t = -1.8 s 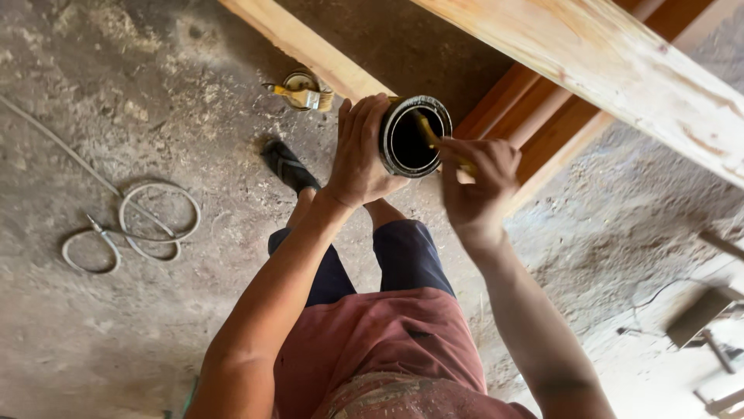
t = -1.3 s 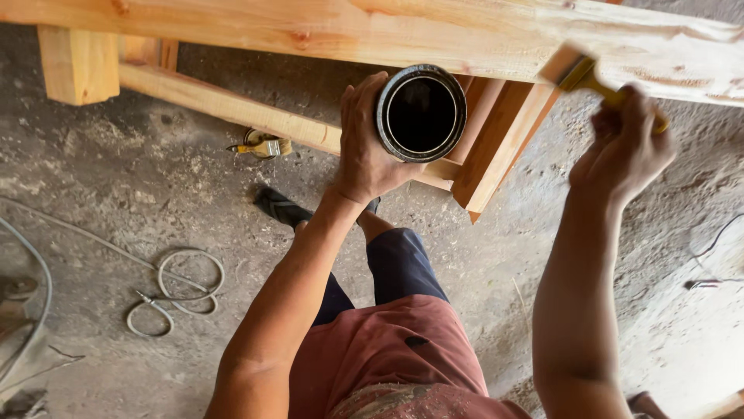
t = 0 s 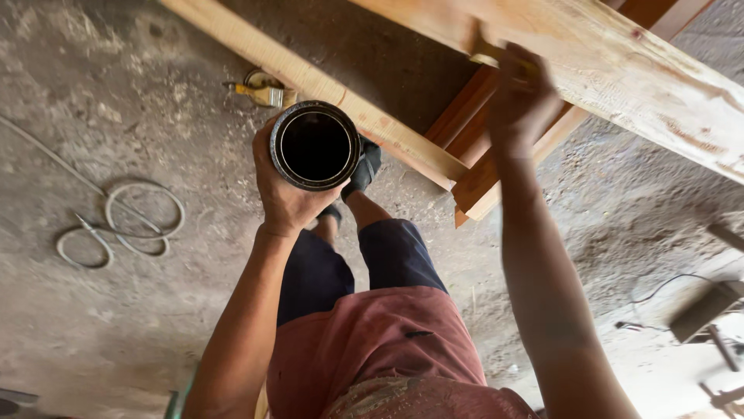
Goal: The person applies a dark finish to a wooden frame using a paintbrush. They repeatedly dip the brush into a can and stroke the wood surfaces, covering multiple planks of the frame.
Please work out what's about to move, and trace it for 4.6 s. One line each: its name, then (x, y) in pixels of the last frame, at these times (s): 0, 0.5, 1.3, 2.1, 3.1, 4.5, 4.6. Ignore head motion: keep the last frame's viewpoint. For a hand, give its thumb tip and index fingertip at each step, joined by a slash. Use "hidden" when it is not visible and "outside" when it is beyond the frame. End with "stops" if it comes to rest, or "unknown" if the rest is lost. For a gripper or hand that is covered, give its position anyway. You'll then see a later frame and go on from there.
open can of wood finish: (314, 145) (317, 157) (296, 178) (448, 100) (443, 90) (421, 110) (420, 106)
yellow-handled paintbrush: (493, 50) (547, 107) (327, 172) (674, 104) (669, 48) outside outside
left hand: (347, 167)/(280, 119) (346, 172)/(276, 134) (320, 200)/(252, 155) (456, 141)/(416, 59) (461, 115)/(417, 55) (454, 136)/(378, 95) (453, 134)/(375, 95)
right hand: (518, 62)/(514, 60) (578, 110)/(574, 109) (356, 176)/(359, 171) (700, 123)/(688, 124) (679, 58)/(670, 68) (598, 22)/(618, 10) (619, 34)/(637, 22)

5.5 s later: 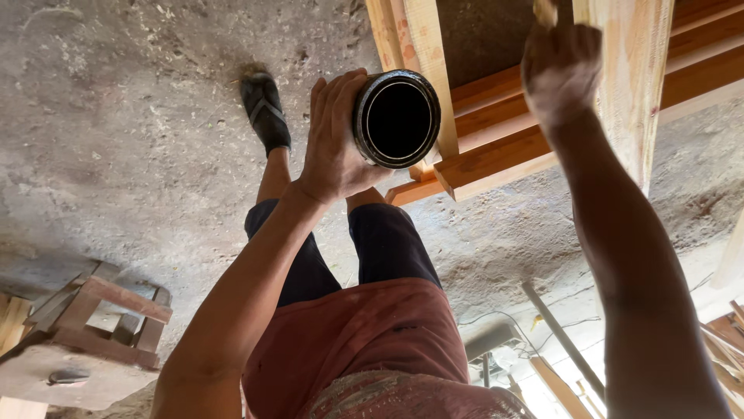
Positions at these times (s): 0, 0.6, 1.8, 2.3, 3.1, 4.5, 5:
open can of wood finish: (396, 119) (398, 116) (395, 149) (362, 158) (370, 149) (460, 184) (438, 170)
yellow-handled paintbrush: (546, 16) hidden (580, 126) (533, 260) (392, 164) (529, 88) (552, 209)
left hand: (404, 153)/(362, 79) (399, 153)/(365, 77) (403, 169)/(373, 110) (362, 185)/(356, 120) (352, 176)/(382, 107) (450, 214)/(477, 145) (431, 202)/(440, 146)
right hand: (555, 35)/(547, 51) outside/(592, 0) (576, 133)/(574, 134) (544, 270)/(549, 264) (392, 167)/(399, 163) (526, 99)/(533, 81) (553, 203)/(547, 198)

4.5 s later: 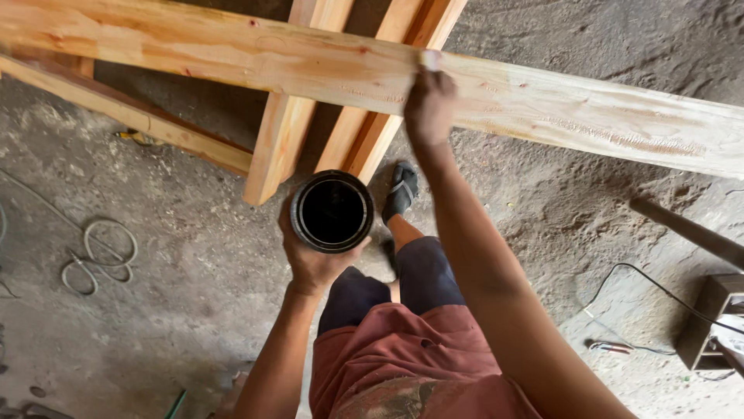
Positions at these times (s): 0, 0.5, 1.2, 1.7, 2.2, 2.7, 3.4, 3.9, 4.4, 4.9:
open can of wood finish: (331, 212) (345, 205) (429, 178) (520, 169) (536, 150) (521, 164) (527, 160) (528, 161) (532, 161) (523, 166)
yellow-handled paintbrush: (428, 68) (636, 100) (659, 146) (537, 170) (671, 161) (565, 115) (688, 129) (740, 147) outside outside
left hand: (368, 229)/(296, 190) (378, 223)/(314, 197) (448, 199)/(410, 151) (512, 194)/(507, 135) (528, 183)/(517, 117) (530, 193)/(512, 137) (534, 192)/(516, 133) (534, 192)/(520, 134) (538, 189)/(524, 130) (532, 190)/(513, 137)
right hand: (434, 76)/(427, 61) (627, 94)/(618, 94) (678, 144)/(676, 145) (537, 176)/(542, 164) (708, 174)/(699, 173) (587, 128)/(582, 125) (706, 126)/(691, 123) (730, 152)/(725, 151) outside/(742, 176) (738, 169)/(727, 169)

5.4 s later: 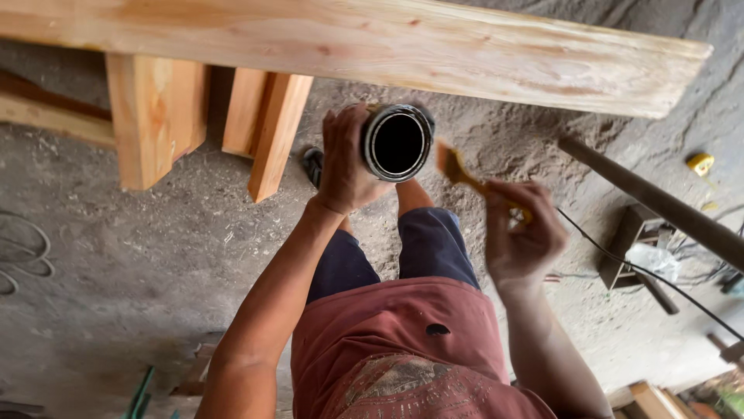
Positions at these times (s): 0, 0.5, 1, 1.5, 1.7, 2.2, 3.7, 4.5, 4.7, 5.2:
open can of wood finish: (396, 142) (272, 139) (212, 123) (214, 115) (221, 115) (223, 114) (202, 127) (222, 137) (213, 133) (203, 136)
yellow-handled paintbrush: (474, 182) (309, 140) (401, 60) (406, 23) (366, 3) outside hidden (200, 147) (198, 122) outside
left hand: (406, 169)/(367, 109) (306, 162)/(225, 119) (252, 143)/(159, 112) (257, 129)/(166, 101) (263, 128)/(175, 103) (265, 122)/(170, 108) (234, 125)/(176, 144) (263, 138)/(179, 142) (254, 140)/(174, 144) (244, 138)/(166, 152)
right hand: (492, 189)/(494, 183) (338, 140)/(338, 138) (428, 62)/(427, 64) (408, 33)/(404, 29) (397, 23)/(396, 19) outside outside (207, 147)/(195, 147) (203, 109)/(196, 106) outside

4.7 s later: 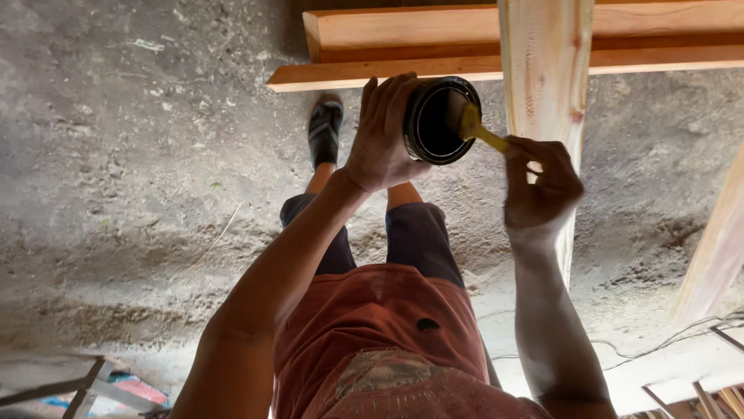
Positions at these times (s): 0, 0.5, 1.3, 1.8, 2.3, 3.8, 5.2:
open can of wood finish: (441, 120) (428, 107) (444, 147) (459, 171) (493, 181) (410, 236) (423, 175)
yellow-handled paintbrush: (482, 133) (582, 59) (580, 201) (472, 171) (506, 176) (417, 217) (439, 153)
long pale wooden plank: (546, 52) (546, 52) (546, 52) (546, 52) (546, 52) (437, 11) outside
left hand: (441, 153)/(412, 85) (432, 139)/(395, 74) (449, 178)/(427, 115) (455, 204)/(469, 135) (478, 233)/(493, 135) (430, 270)/(377, 232) (454, 212)/(382, 156)
right hand: (514, 148)/(515, 142) (585, 68)/(579, 48) (587, 236)/(596, 227) (491, 203)/(490, 198) (543, 232)/(541, 224) (539, 231)/(526, 232) (553, 202)/(562, 214)

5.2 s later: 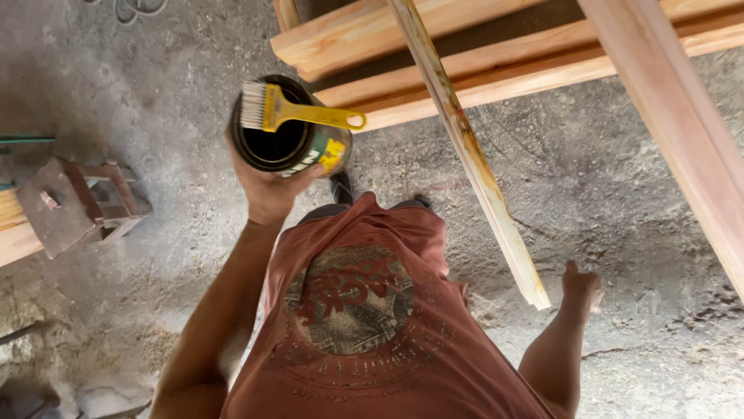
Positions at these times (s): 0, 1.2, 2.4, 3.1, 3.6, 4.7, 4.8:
open can of wood finish: (285, 128) (378, 138) (443, 171) (463, 173) (470, 185) (448, 173) (439, 170)
yellow-handled paintbrush: (296, 112) (375, 153) (500, 230) (501, 255) (508, 330) (512, 215) (528, 224)
left hand: (322, 168)/(249, 109) (378, 167)/(366, 93) (426, 215)/(445, 139) (441, 217)/(466, 142) (449, 226)/(478, 154) (439, 217)/(451, 139) (434, 215)/(437, 136)
right hand: (567, 254)/(587, 274) (382, 160)/(386, 149) (504, 238)/(506, 234) (496, 258)/(498, 254) (504, 333)/(497, 324) (514, 222)/(521, 219) (532, 233)/(539, 230)

